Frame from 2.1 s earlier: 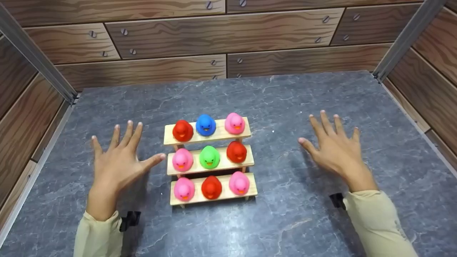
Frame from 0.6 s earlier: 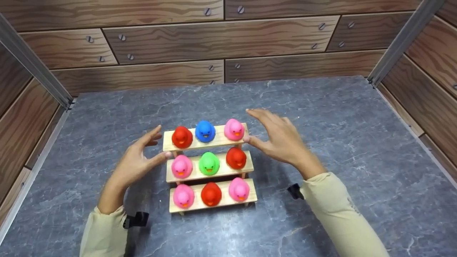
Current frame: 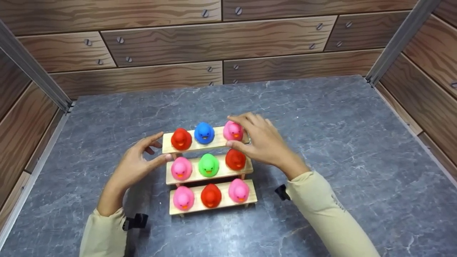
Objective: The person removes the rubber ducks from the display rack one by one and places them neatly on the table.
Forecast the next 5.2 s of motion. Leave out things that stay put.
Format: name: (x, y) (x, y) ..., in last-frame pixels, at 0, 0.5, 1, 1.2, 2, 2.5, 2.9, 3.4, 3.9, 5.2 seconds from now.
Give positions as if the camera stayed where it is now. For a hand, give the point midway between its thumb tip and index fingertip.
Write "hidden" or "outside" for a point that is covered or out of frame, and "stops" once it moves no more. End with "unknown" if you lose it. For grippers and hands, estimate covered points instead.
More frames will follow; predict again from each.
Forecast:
pink rubber duck: (233, 131) (233, 131) (234, 131) (240, 130) (265, 127) (277, 132) (278, 140) (275, 147) (273, 150) (271, 152)
right hand: (234, 134) (237, 134) (239, 133) (245, 132) (270, 131) (281, 135) (283, 143) (279, 148) (277, 152) (277, 154)

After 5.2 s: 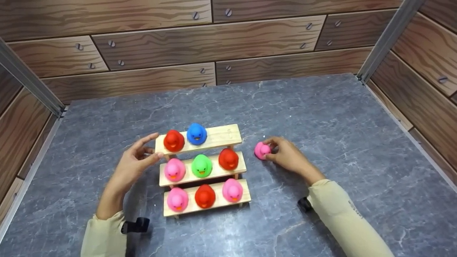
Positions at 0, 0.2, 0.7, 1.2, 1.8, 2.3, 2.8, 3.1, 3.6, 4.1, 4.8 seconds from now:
blue rubber duck: (196, 134) (196, 134) (196, 134) (196, 134) (196, 134) (196, 134) (196, 134) (197, 134) (197, 134) (201, 132) (226, 126)
right hand: (271, 153) (273, 149) (271, 135) (254, 131) (228, 131) (214, 132) (203, 137) (203, 138) (203, 137) (208, 136) (233, 132)

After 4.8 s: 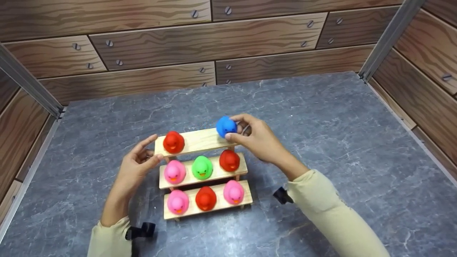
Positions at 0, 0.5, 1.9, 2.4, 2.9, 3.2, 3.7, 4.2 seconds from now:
blue rubber duck: (226, 127) (246, 126) (280, 141) (282, 146) (281, 149) stops
right hand: (234, 133) (254, 131) (288, 145) (291, 149) stops

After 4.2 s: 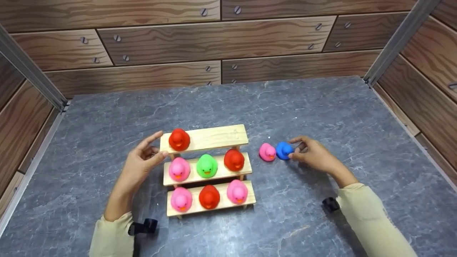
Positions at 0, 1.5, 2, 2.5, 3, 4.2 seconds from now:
right hand: (294, 152) (254, 133) (232, 134) (214, 133) (194, 137) (185, 141)

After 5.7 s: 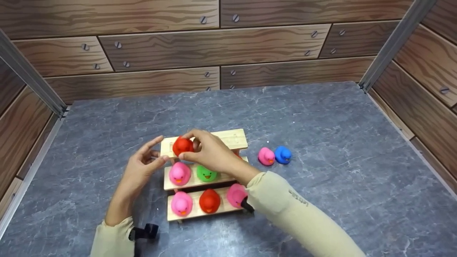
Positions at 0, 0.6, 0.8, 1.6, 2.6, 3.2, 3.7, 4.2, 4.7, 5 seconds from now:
red rubber duck: (183, 147) (201, 139) (213, 135) (265, 123) (294, 140) (300, 150) stops
right hand: (189, 151) (208, 144) (219, 141) (271, 129) (299, 144) (305, 154) (307, 157) (305, 157) (306, 155) (310, 151)

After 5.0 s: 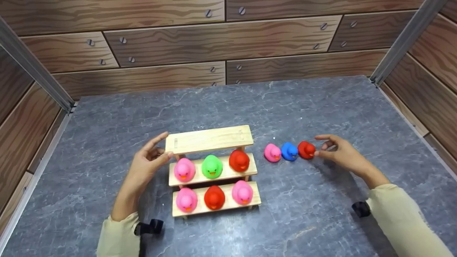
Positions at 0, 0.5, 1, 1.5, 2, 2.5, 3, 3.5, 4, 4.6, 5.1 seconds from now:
red rubber duck: (239, 161) (239, 161) (239, 161) (239, 161) (239, 161) (239, 161) (237, 162) (237, 162) (246, 160) (265, 160) (274, 162)
right hand: (317, 148) (315, 147) (300, 151) (278, 156) (261, 163) (249, 169) (246, 167) (247, 167) (256, 166) (274, 166) (284, 169)

